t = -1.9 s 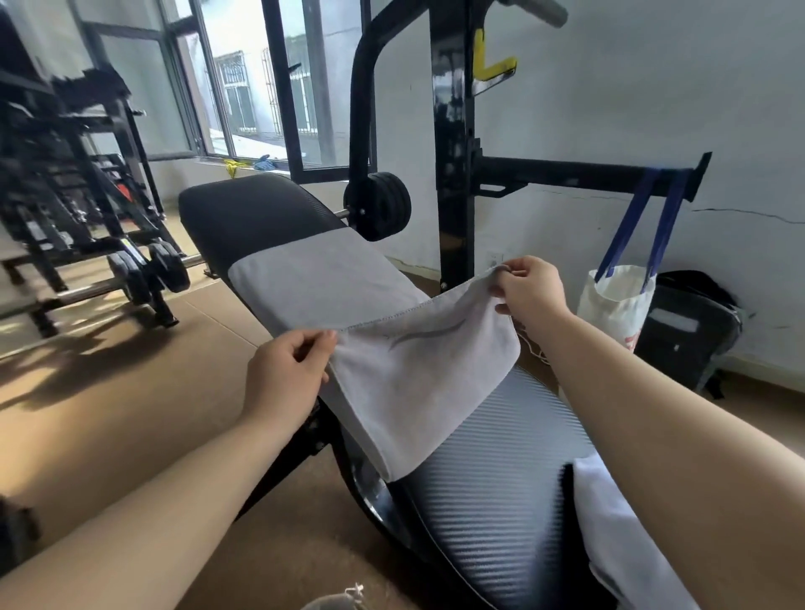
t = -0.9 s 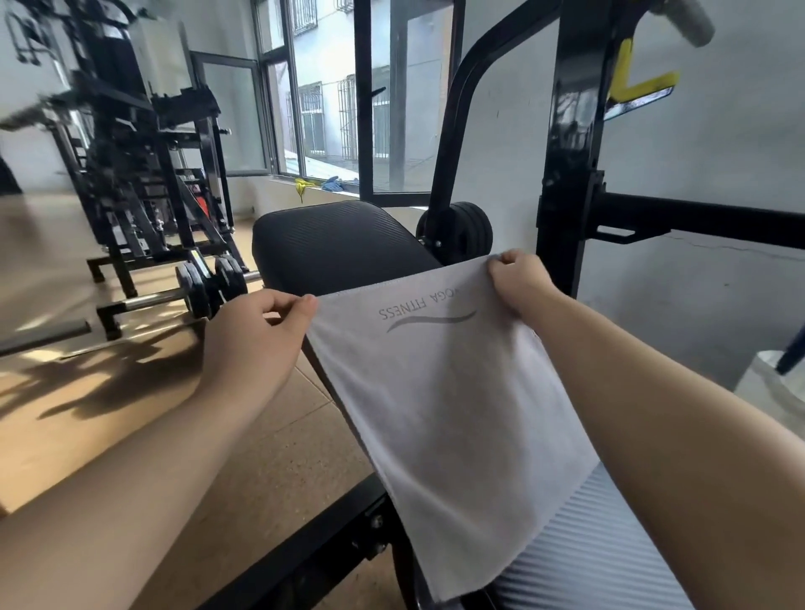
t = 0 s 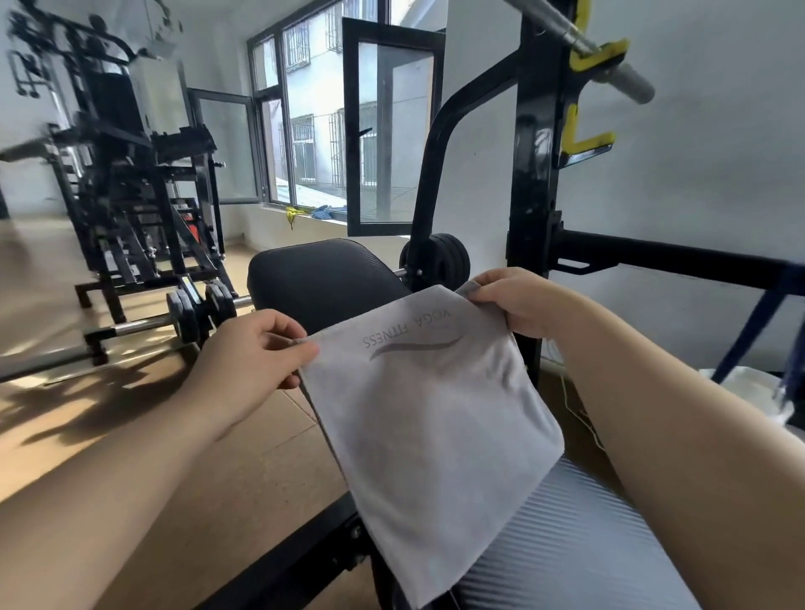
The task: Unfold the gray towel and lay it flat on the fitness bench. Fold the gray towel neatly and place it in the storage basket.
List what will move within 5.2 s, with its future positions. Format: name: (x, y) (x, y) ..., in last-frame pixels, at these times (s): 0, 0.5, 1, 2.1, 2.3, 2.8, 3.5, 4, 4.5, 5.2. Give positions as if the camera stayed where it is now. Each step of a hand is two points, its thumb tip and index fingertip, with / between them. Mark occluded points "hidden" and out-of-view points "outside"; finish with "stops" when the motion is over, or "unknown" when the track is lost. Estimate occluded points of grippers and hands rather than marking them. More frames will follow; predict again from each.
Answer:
gray towel with logo: (434, 421) (443, 425) (490, 557) outside outside outside outside outside outside outside
left hand: (313, 344)/(305, 342) (274, 354)/(272, 343) (192, 496)/(198, 466) outside outside outside outside outside outside outside
right hand: (465, 299)/(460, 302) (561, 252)/(549, 246) (691, 280)/(661, 286) (471, 520)/(463, 508) (400, 529)/(397, 538) (306, 551)/(302, 557) outside outside outside outside

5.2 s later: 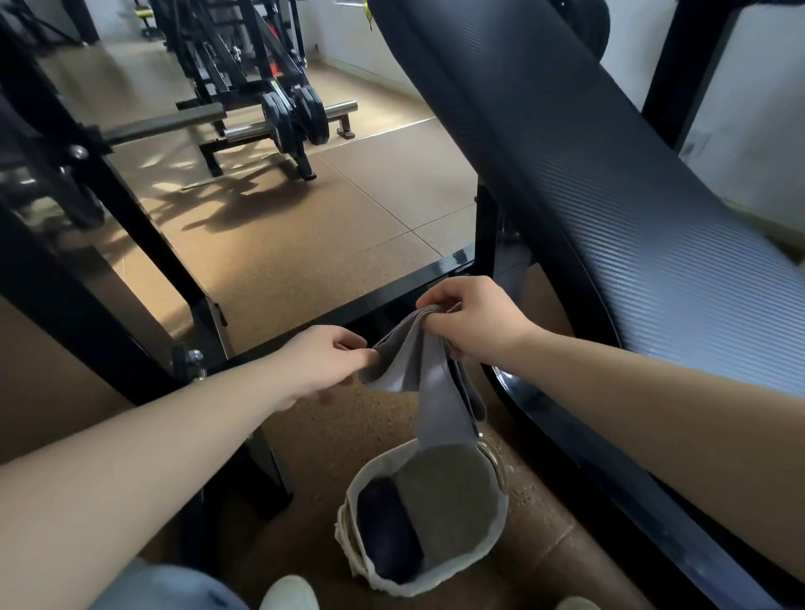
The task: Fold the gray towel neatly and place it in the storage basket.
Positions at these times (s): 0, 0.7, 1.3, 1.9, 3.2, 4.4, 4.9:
gray towel with logo: (430, 375) (396, 366) (403, 384) (402, 364) (391, 360) (390, 349) (400, 340)
left hand: (376, 348)/(370, 336) (339, 323)/(352, 317) (355, 368)/(361, 350) (351, 332)/(359, 323) (360, 306)/(352, 313) (350, 315)/(369, 297) (360, 325)/(375, 288)
right hand: (436, 315)/(421, 308) (450, 324)/(434, 319) (435, 339)/(443, 317) (450, 325)/(435, 312) (443, 307)/(437, 300) (443, 306)/(425, 305) (454, 318)/(432, 296)

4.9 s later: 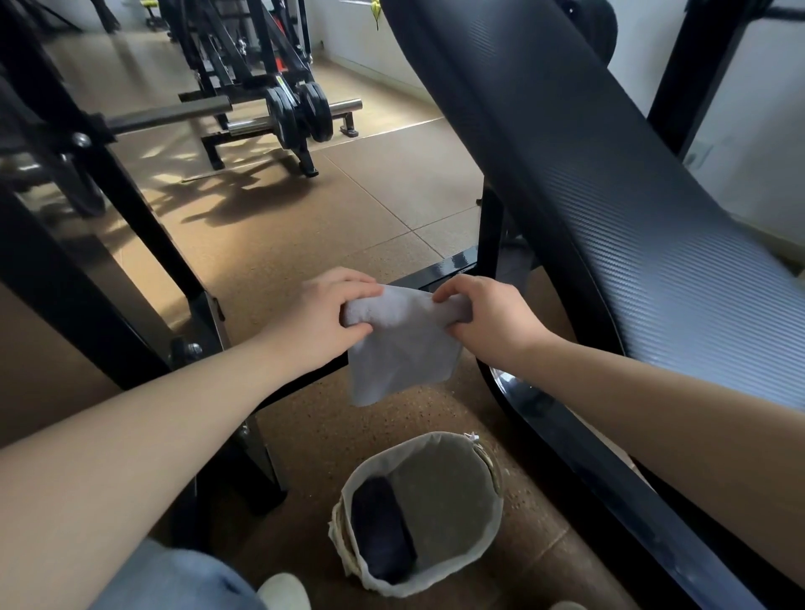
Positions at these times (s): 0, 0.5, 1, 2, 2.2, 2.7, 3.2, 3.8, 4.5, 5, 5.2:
gray towel with logo: (402, 340) (409, 341) (403, 344) (402, 327) (404, 327) (405, 315) (405, 316) (417, 362) (439, 350) (422, 373) (419, 390)
left hand: (363, 324)/(379, 287) (366, 318)/(380, 298) (352, 292)/(363, 290) (370, 341)/(379, 289) (370, 336)/(373, 303) (359, 303)/(372, 273) (374, 333)/(375, 291) (365, 355)/(378, 322) (383, 335)/(384, 282) (419, 355)/(377, 294) (421, 367)/(372, 315)
right hand: (458, 319)/(435, 297) (462, 308)/(438, 290) (448, 286)/(439, 277) (442, 334)/(428, 294) (444, 325)/(433, 292) (455, 289)/(448, 267) (431, 327)/(433, 284) (420, 336)/(427, 350) (443, 333)/(429, 318) (438, 367)/(419, 309) (425, 384)/(421, 329)

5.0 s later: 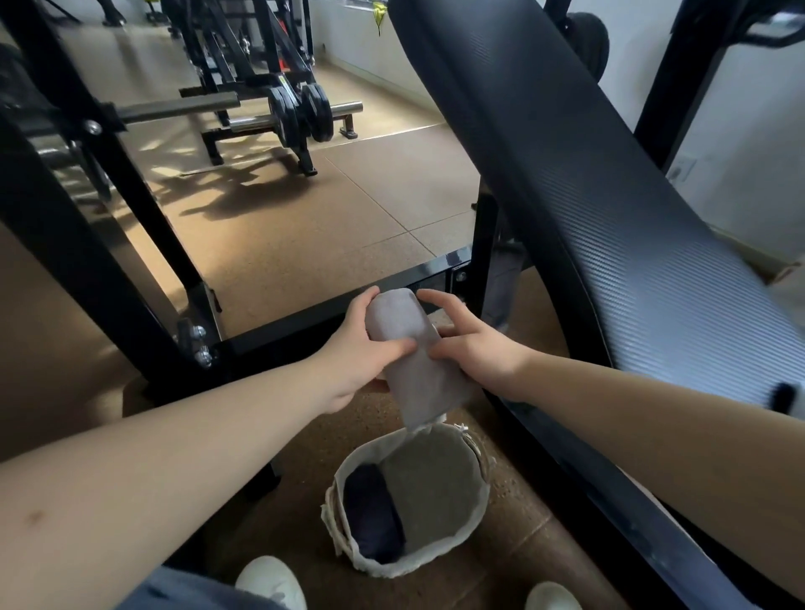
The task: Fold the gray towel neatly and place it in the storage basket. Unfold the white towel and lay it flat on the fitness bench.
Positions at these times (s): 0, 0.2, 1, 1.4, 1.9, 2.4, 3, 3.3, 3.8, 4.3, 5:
gray towel with logo: (418, 357) (414, 375) (416, 476) (405, 497) (405, 501) (401, 500) (411, 500) stops
left hand: (416, 339)/(378, 282) (418, 351)/(372, 303) (374, 493)/(379, 487) (371, 526)/(373, 508) (378, 526)/(376, 498) (377, 538)/(384, 498) (383, 513)/(385, 488) (394, 500)/(398, 473) (425, 442)/(435, 393) (582, 410)/(593, 329) outside
right hand: (434, 351)/(417, 297) (420, 366)/(418, 317) (429, 472)/(410, 431) (415, 498)/(406, 457) (416, 496)/(407, 462) (403, 518)/(387, 463) (418, 500)/(407, 449) (435, 482)/(429, 434) (479, 427)/(466, 368) (636, 395)/(628, 318) outside

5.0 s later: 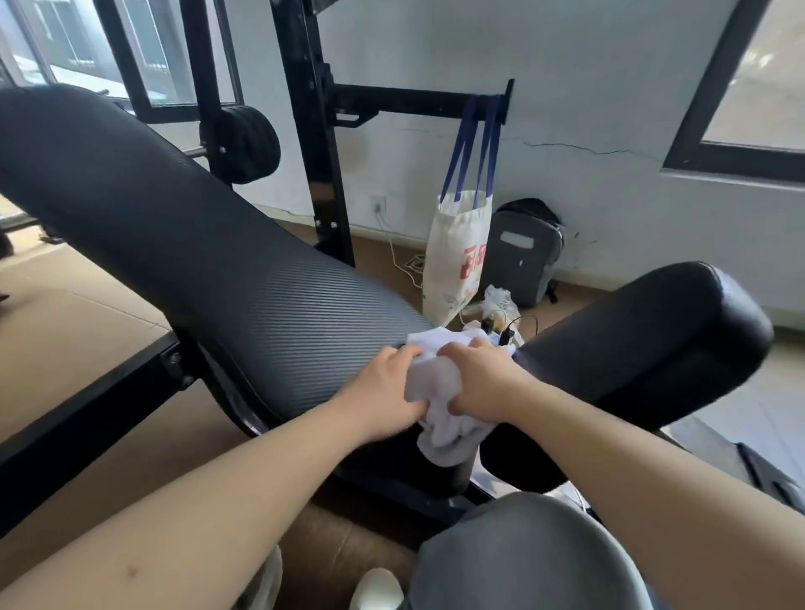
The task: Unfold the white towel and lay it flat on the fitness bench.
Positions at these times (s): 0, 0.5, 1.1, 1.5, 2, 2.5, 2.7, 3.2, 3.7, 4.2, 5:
white towel: (443, 396) (436, 355) (420, 428) (435, 390) (407, 381) (422, 409) (376, 362) (391, 370) (398, 374) (335, 331) (345, 336)
dark gray towel: hidden (402, 361) (425, 380) (428, 393) (432, 413) (388, 374) (411, 368) (435, 374) (442, 379) (411, 392) (431, 395)
left hand: (426, 399)/(421, 347) (395, 326)/(389, 321) (386, 308)/(392, 314) (410, 358)/(390, 331) (383, 359)/(383, 355) (348, 314)/(346, 311) (295, 305)/(295, 300) (415, 395)/(396, 316) (375, 371)/(378, 367) (360, 343)/(316, 296) (339, 344)/(324, 329)
right hand: (450, 404)/(439, 351) (455, 302)/(447, 309) (440, 395)/(427, 328) (468, 371)/(453, 352) (399, 399)/(417, 333) (411, 355)/(397, 315) (435, 350)/(419, 314) (465, 352)/(451, 316) (476, 360)/(464, 320) (437, 381)/(431, 349) (460, 379)/(449, 339)

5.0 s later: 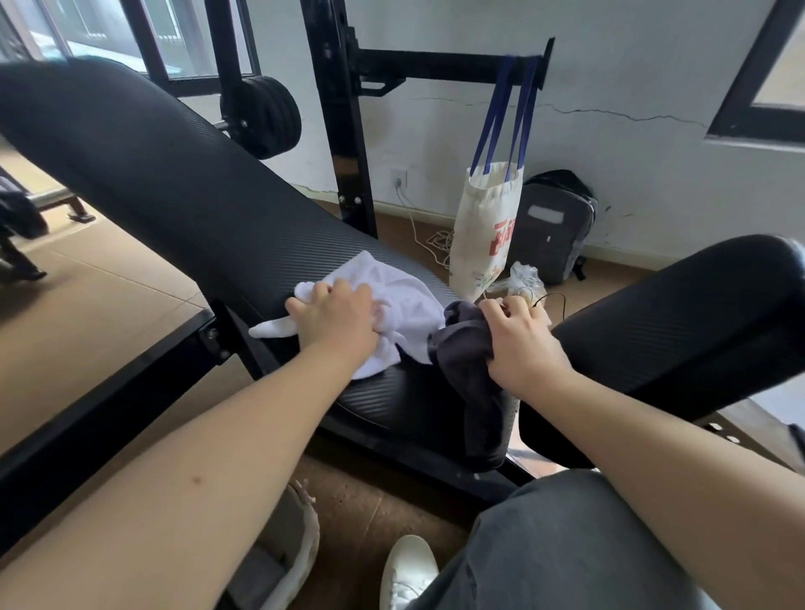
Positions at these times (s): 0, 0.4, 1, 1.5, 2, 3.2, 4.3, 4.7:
white towel: (377, 312) (360, 298) (347, 331) (332, 337) (339, 329) (324, 288) (331, 248) (303, 241)
dark gray towel: (472, 371) (461, 409) (461, 409) (461, 409) (461, 409) (461, 409) hidden hidden
left hand: (377, 320)/(361, 305) (348, 287)/(336, 281) (298, 304)/(304, 295) (291, 277)/(250, 235) (211, 265)/(230, 265) (185, 124)/(208, 100) (239, 126)/(203, 89) (212, 167)/(218, 181)
right hand: (499, 355)/(488, 315) (420, 345)/(432, 289) (353, 308)/(354, 290) (319, 285)/(317, 283) (379, 209)/(362, 215) (417, 39)/(400, 20) outside (245, 31)/(238, 24)

